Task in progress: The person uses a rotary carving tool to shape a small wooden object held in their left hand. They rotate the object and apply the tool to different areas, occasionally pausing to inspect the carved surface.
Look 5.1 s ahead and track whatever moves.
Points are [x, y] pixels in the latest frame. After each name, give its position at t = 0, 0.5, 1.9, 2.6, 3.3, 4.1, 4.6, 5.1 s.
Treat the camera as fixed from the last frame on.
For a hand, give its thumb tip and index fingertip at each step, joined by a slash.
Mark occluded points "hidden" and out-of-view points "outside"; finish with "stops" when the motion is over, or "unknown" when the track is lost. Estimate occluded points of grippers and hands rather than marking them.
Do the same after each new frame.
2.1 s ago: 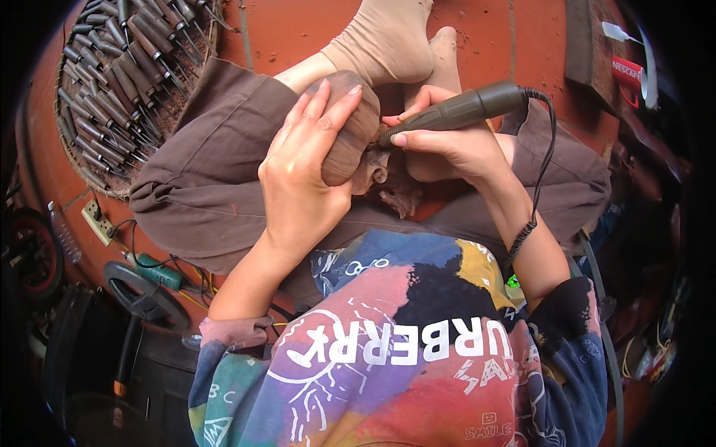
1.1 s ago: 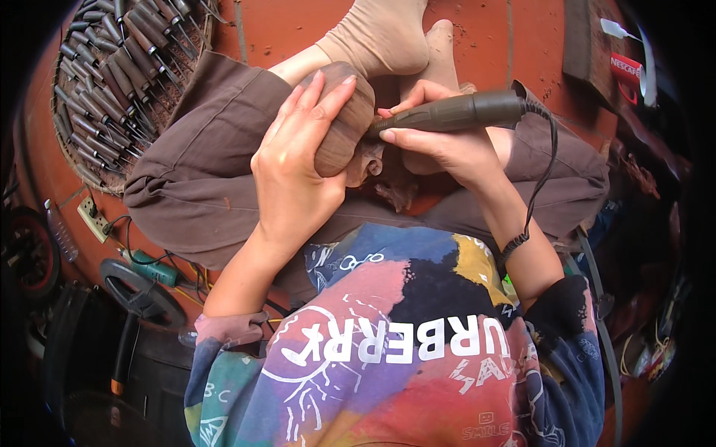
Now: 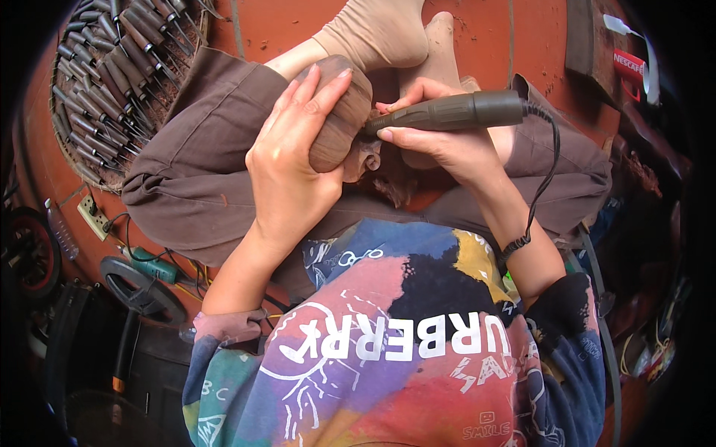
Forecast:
brown wooden carving with thick base: [349, 129] [343, 136] [302, 113] [289, 125] [293, 116] [304, 111] [302, 106] [296, 110]
dark green corded rotary carving tool: [450, 113] [458, 112] [460, 66] [392, 85] [384, 66] [385, 51] [378, 38] [375, 34]
left hand: [336, 140]/[351, 77] [324, 145]/[326, 85] [250, 184]/[259, 107] [235, 219]/[244, 128] [248, 206]/[252, 114] [263, 143]/[269, 84] [266, 124]/[266, 73] [273, 115]/[269, 69]
right hand: [385, 133]/[399, 115] [400, 126]/[402, 113] [404, 94]/[404, 68] [342, 113]/[337, 100] [343, 113]/[337, 96] [345, 99]/[345, 80] [342, 82]/[345, 69] [344, 74]/[343, 65]

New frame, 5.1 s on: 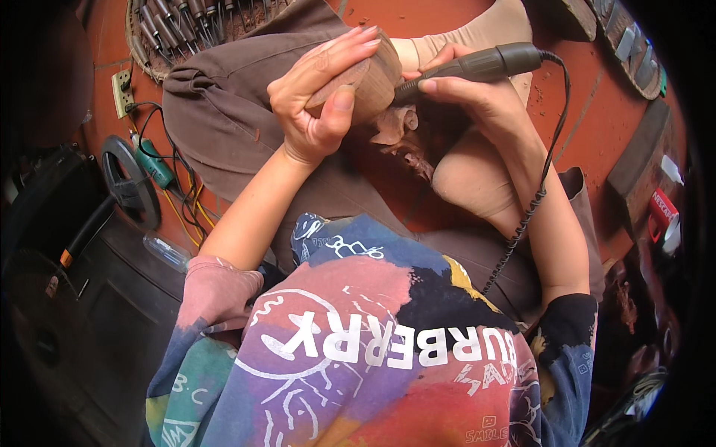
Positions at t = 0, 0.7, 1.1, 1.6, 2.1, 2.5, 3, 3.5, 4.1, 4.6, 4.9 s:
brown wooden carving with thick base: [374, 94] [385, 98] [384, 101] [385, 103] [388, 102] [388, 101] [390, 99] hidden hidden [397, 98] [396, 98]
dark green corded rotary carving tool: [470, 68] [472, 63] [474, 65] [478, 71] [480, 70] [482, 70] [485, 71] stops
left hand: [353, 87]/[369, 46] [373, 86]/[379, 43] [380, 91]/[380, 45] [385, 93]/[384, 46] stops
right hand: [426, 87]/[428, 78] [429, 79]/[435, 72] [434, 80]/[427, 72] [426, 95]/[419, 79] [430, 92]/[425, 77] [432, 90]/[427, 78] stops

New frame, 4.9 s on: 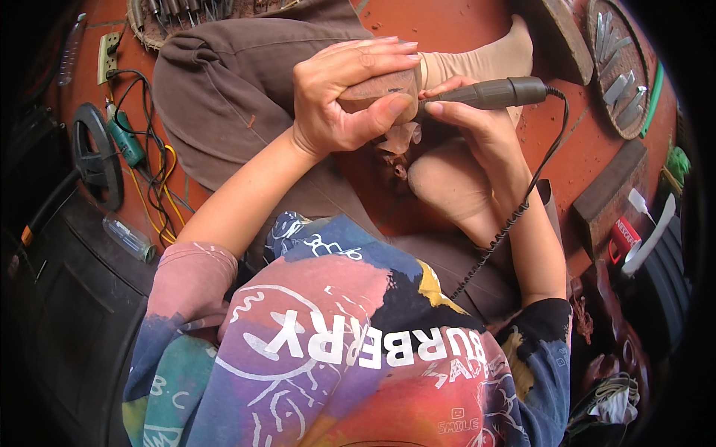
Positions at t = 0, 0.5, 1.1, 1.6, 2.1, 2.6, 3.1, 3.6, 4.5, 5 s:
brown wooden carving with thick base: [398, 109] [397, 108] [398, 107] [400, 105] [402, 107] [396, 104] [405, 102] [401, 101] [390, 106] [370, 110]
dark green corded rotary carving tool: [484, 95] [483, 90] [478, 83] [478, 83] [495, 99] [476, 171] [465, 183] [464, 179] [491, 121] [467, 111]
right hand: [432, 108]/[430, 100] [431, 106]/[428, 95] [428, 104]/[432, 92] [426, 103]/[429, 88] [446, 106]/[454, 92] [414, 139]/[442, 133] [412, 147]/[434, 135] [410, 143]/[435, 134] [442, 122]/[458, 110] [407, 125]/[419, 109]

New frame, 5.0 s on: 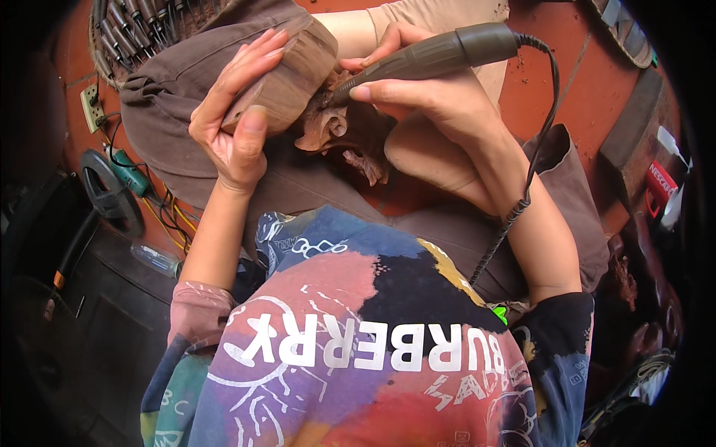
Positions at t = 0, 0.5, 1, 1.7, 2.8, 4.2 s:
brown wooden carving with thick base: [307, 89] [298, 93] [297, 91] [307, 89] [326, 84] [333, 78]
dark green corded rotary carving tool: [431, 58] [412, 73] [411, 77] [417, 76] [457, 61] [446, 58]
left hand: [255, 108]/[274, 52] [258, 107]/[269, 54] [261, 101]/[272, 53] [280, 91]/[286, 49] [317, 74]/[319, 35] [325, 60]/[325, 27]
right hand: [361, 93]/[373, 72] [342, 108]/[348, 81] [342, 105]/[350, 78] [353, 100]/[368, 76] [399, 72]/[399, 53] [379, 79]/[388, 63]

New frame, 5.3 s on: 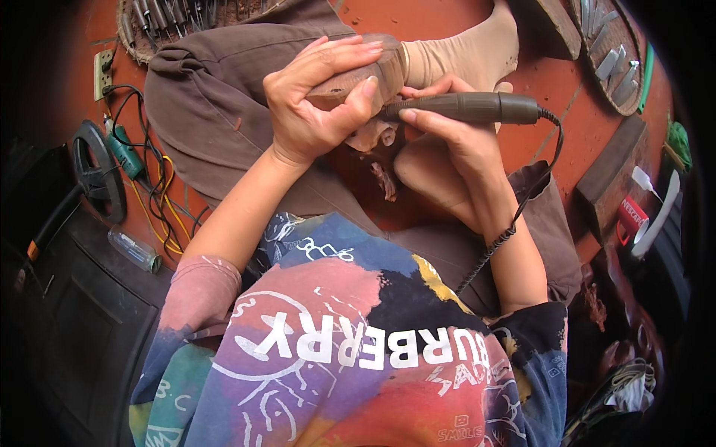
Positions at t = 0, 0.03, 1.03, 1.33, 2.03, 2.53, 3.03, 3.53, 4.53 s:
dark green corded rotary carving tool: [463, 107] [463, 107] [469, 100] [467, 101] [462, 96] [456, 92] [457, 91] [459, 97] [453, 101]
right hand: [405, 106]/[420, 99] [406, 107]/[420, 99] [410, 102]/[425, 95] [409, 101]/[425, 96] [402, 97]/[414, 87] [401, 96]/[407, 86] [399, 99]/[405, 89] [403, 100]/[420, 85] [393, 108]/[409, 94]

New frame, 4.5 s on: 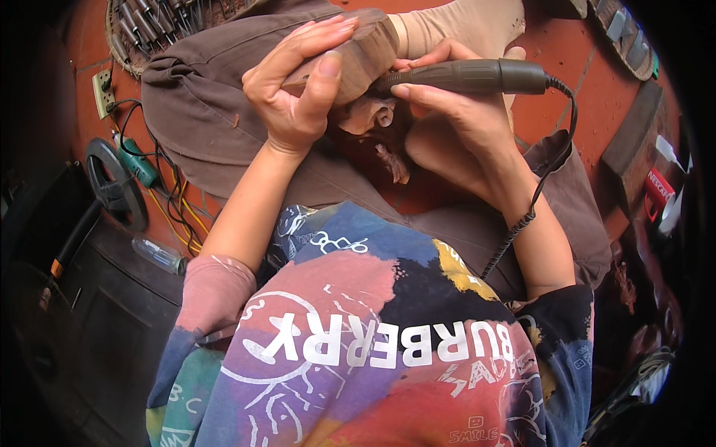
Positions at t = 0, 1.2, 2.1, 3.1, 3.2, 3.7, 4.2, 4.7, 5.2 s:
brown wooden carving with thick base: [360, 76] [365, 74] [363, 77] [374, 73] stops
dark green corded rotary carving tool: [463, 76] [466, 74] [467, 78] [482, 70] [481, 71] [478, 66] [476, 67] [481, 66] [481, 70]
left hand: [335, 56]/[345, 31] [324, 54]/[348, 26] [328, 53]/[349, 23] [384, 36]/[380, 10] [385, 38]/[379, 11] [377, 36]/[378, 13] [363, 35]/[368, 12] [366, 40]/[373, 18] [377, 53]/[370, 30]
right hand: [399, 90]/[414, 74] [399, 89]/[411, 73] [402, 91]/[418, 77] [415, 74]/[434, 64] [418, 75]/[435, 65] [413, 71]/[431, 61] [409, 74]/[422, 61] [420, 72]/[437, 64] [424, 76]/[448, 70]

